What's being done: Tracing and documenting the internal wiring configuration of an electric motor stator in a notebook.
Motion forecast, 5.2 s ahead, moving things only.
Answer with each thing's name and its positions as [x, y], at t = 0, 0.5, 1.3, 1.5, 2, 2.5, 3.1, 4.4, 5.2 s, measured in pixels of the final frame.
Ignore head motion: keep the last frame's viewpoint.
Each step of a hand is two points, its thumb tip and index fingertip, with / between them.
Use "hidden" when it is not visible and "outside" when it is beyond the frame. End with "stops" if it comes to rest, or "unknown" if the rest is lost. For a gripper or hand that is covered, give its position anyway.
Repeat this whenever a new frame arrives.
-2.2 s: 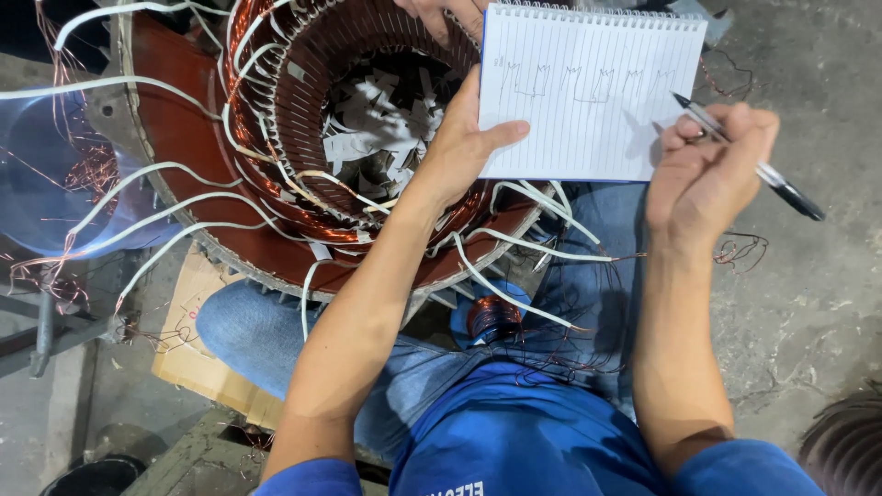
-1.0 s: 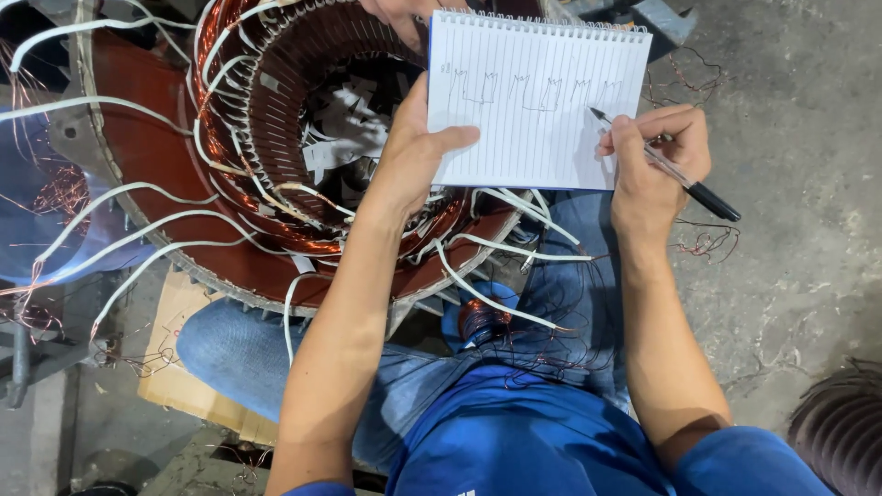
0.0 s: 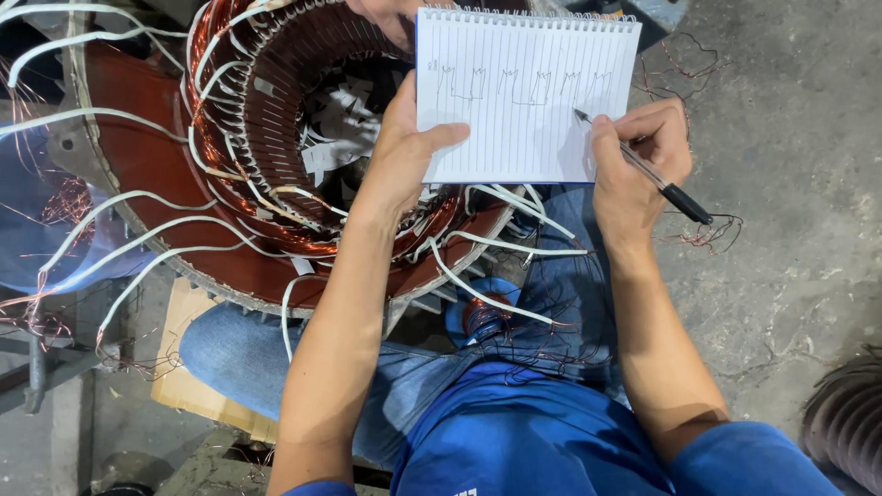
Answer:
spiral notebook: [524, 96] [523, 97] [524, 98] [525, 96] [528, 93] [538, 90] [542, 78] [536, 79] [529, 74]
ballpoint pen with black cap: [642, 165] [664, 170] [673, 170] [682, 162] [678, 154] [701, 164] [643, 187] [562, 183] [658, 138]
left hand: [455, 135]/[448, 64] [455, 135]/[446, 64] [454, 139]/[448, 64] [456, 138]/[449, 62] [460, 131]/[454, 57] [466, 128]/[463, 58] [468, 123]/[451, 48] [468, 127]/[453, 53] [459, 118]/[437, 43]
right hand: [604, 122]/[619, 138] [631, 128]/[640, 140] [641, 130]/[654, 136] [653, 113]/[671, 129] [649, 106]/[662, 120] [668, 119]/[686, 131] [613, 128]/[617, 143] [529, 138]/[546, 141] [606, 89]/[630, 107]

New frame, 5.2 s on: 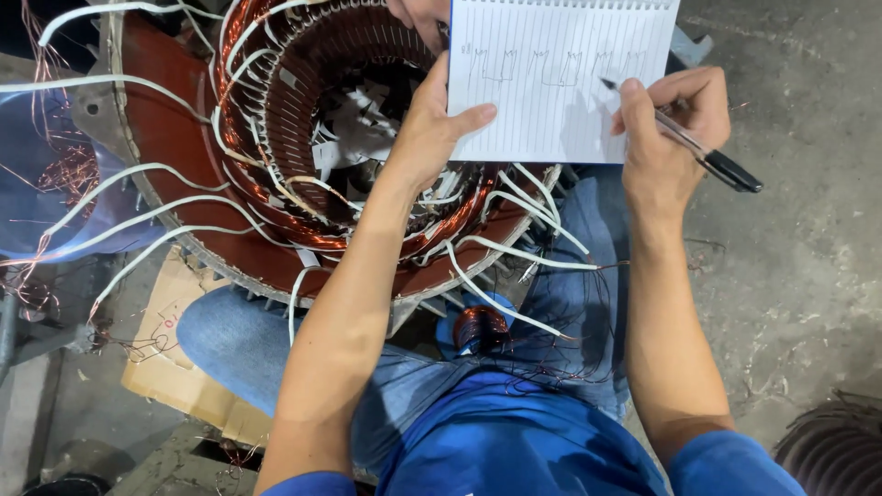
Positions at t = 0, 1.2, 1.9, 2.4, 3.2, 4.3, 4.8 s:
ballpoint pen with black cap: [681, 134] [683, 149] [674, 139] [671, 140] [676, 146] [615, 157] [585, 137]
left hand: [489, 114]/[474, 43] [480, 114]/[466, 48] [483, 114]/[470, 47] [481, 114]/[466, 47] [481, 113]/[466, 49] [499, 129]/[483, 68] [498, 131]/[480, 65]
right hand: [633, 87]/[656, 104] [654, 97]/[668, 116] [639, 89]/[655, 107] [636, 92]/[648, 110] [641, 97]/[652, 114] [577, 118]/[600, 128] [540, 97]/[559, 114]

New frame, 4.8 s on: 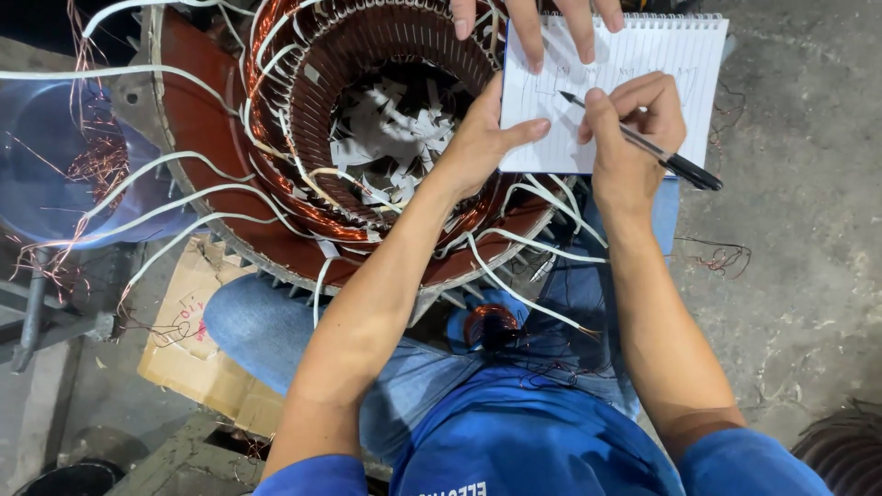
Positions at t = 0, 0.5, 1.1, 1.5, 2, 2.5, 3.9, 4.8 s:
spiral notebook: [611, 94] [616, 94] [643, 62] [651, 57] [655, 53] [670, 66] stops
ballpoint pen with black cap: [639, 141] [631, 152] [804, 289] [616, 159] [591, 148] [600, 128] [597, 134] [588, 137]
left hand: [543, 132]/[527, 65] [539, 140]/[536, 67] [545, 113]/[543, 43] [559, 112]/[547, 48] [546, 83]/[539, 32] [550, 81]/[545, 35] [549, 73]/[552, 38] [551, 71]/[555, 37]
right hand: [596, 99]/[615, 117] [587, 118]/[607, 125] [843, 273]/[810, 231] [583, 124]/[604, 124] [568, 126]/[576, 115] [584, 94]/[592, 91] [575, 99]/[582, 99] [569, 102]/[575, 103]

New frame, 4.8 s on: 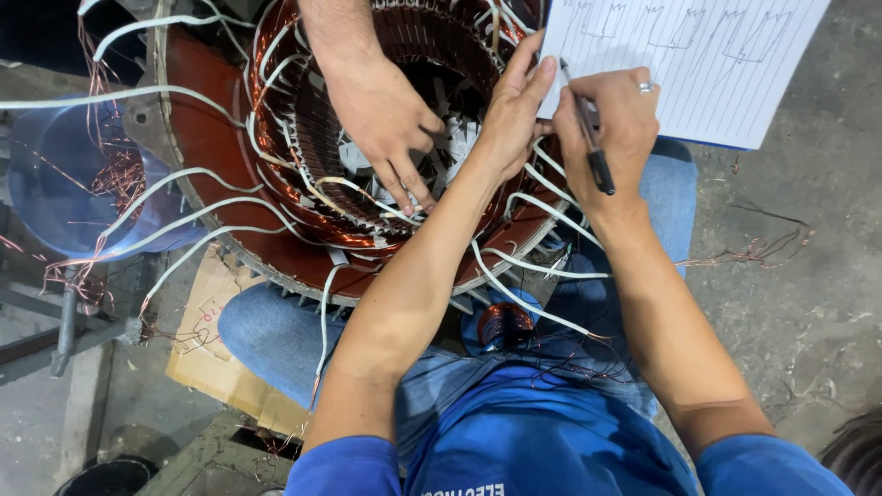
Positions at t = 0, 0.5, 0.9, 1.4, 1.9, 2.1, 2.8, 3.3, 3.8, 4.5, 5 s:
spiral notebook: [679, 48] [668, 52] [674, 50] [668, 50] [671, 63] [658, 51] [640, 37] [640, 39] [648, 30] stops
ballpoint pen with black cap: [586, 127] [625, 132] [673, 133] [670, 117] [651, 154] [692, 167] [727, 169] [689, 164] [599, 135] [590, 114] [587, 121]
left hand: [549, 63]/[553, 29] [548, 64]/[552, 27] [551, 61]/[553, 25] [550, 62]/[553, 25] [552, 64]/[556, 27] [537, 62]/[539, 24] [522, 53]/[525, 15] [524, 51]/[525, 11] [529, 53]/[531, 11] [539, 64]/[536, 9] [540, 63]/[534, 7]
right hand: [564, 93]/[569, 94] [587, 95]/[595, 93] [651, 97]/[661, 94] [646, 79]/[655, 79] [633, 116]/[639, 116] [671, 124]/[684, 119] [708, 129]/[721, 120] [671, 124]/[684, 115] [570, 103]/[580, 98] [561, 81]/[569, 80] [557, 88]/[564, 84]

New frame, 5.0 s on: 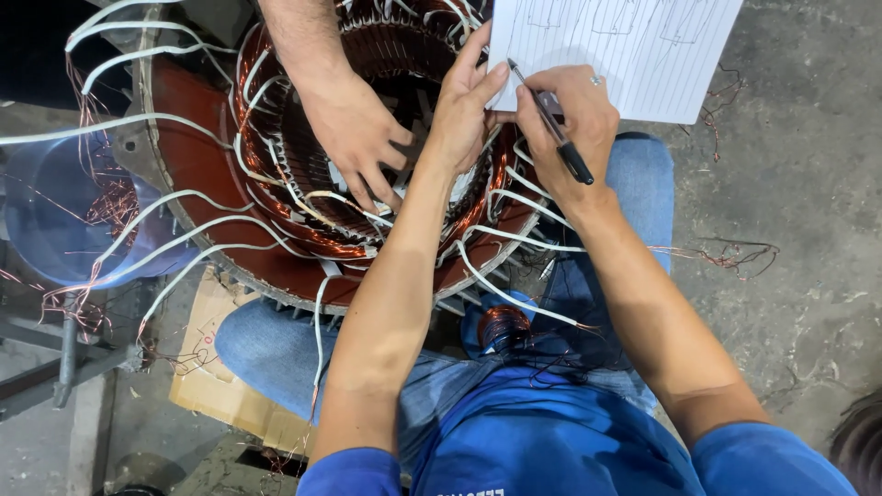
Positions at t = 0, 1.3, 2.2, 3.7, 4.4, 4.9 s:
ballpoint pen with black cap: [550, 121] [575, 122] [606, 125] [768, 150] [703, 143] [707, 141]
left hand: [505, 70]/[495, 19] [502, 70]/[493, 16] [500, 67]/[490, 14] [496, 66]/[489, 14] [511, 90]/[496, 13] [510, 94]/[497, 25]
right hand: [518, 93]/[524, 89] [545, 92]/[551, 89] [582, 92]/[589, 94] [779, 121]/[779, 90] [698, 104]/[670, 118] [704, 98]/[676, 111]

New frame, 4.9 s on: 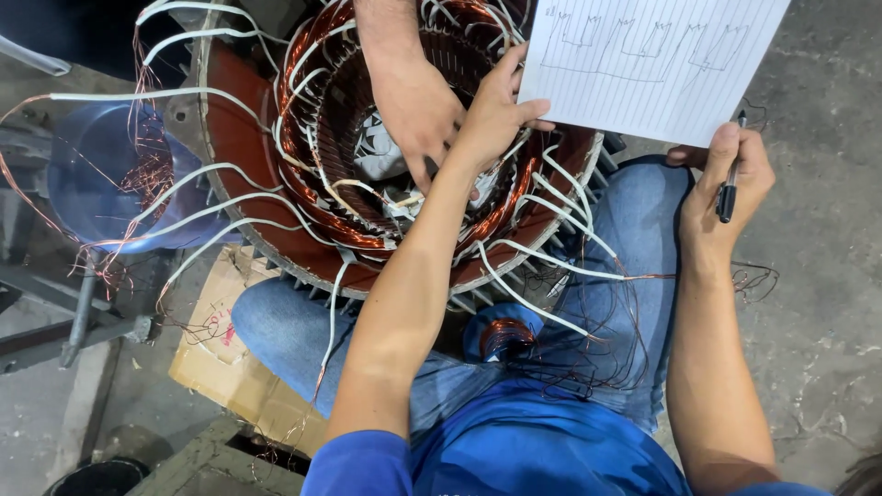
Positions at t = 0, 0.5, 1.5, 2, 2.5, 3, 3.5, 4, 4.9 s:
spiral notebook: [650, 58] [644, 56] [640, 51] [640, 54] [662, 53] [672, 52] [654, 63] [658, 66] [652, 59]
ballpoint pen with black cap: [732, 168] [737, 171] [732, 164] [722, 161] [741, 172] [738, 177] [737, 192] [747, 203] [737, 189]
left hand: [540, 108]/[535, 42] [540, 108]/[535, 44] [537, 106]/[530, 41] [537, 106]/[530, 39] [550, 102]/[544, 59] [502, 161]/[503, 128] [340, 308]/[340, 277] [235, 318]/[232, 283] [19, 111]/outside
right hand: [732, 127]/[703, 138] [742, 127]/[704, 137] [732, 122]/[700, 134] [696, 127]/[698, 133] [717, 125]/[714, 137] [719, 131]/[716, 145] [716, 139]/[717, 149] [733, 144]/[708, 154] [717, 138]/[718, 146]

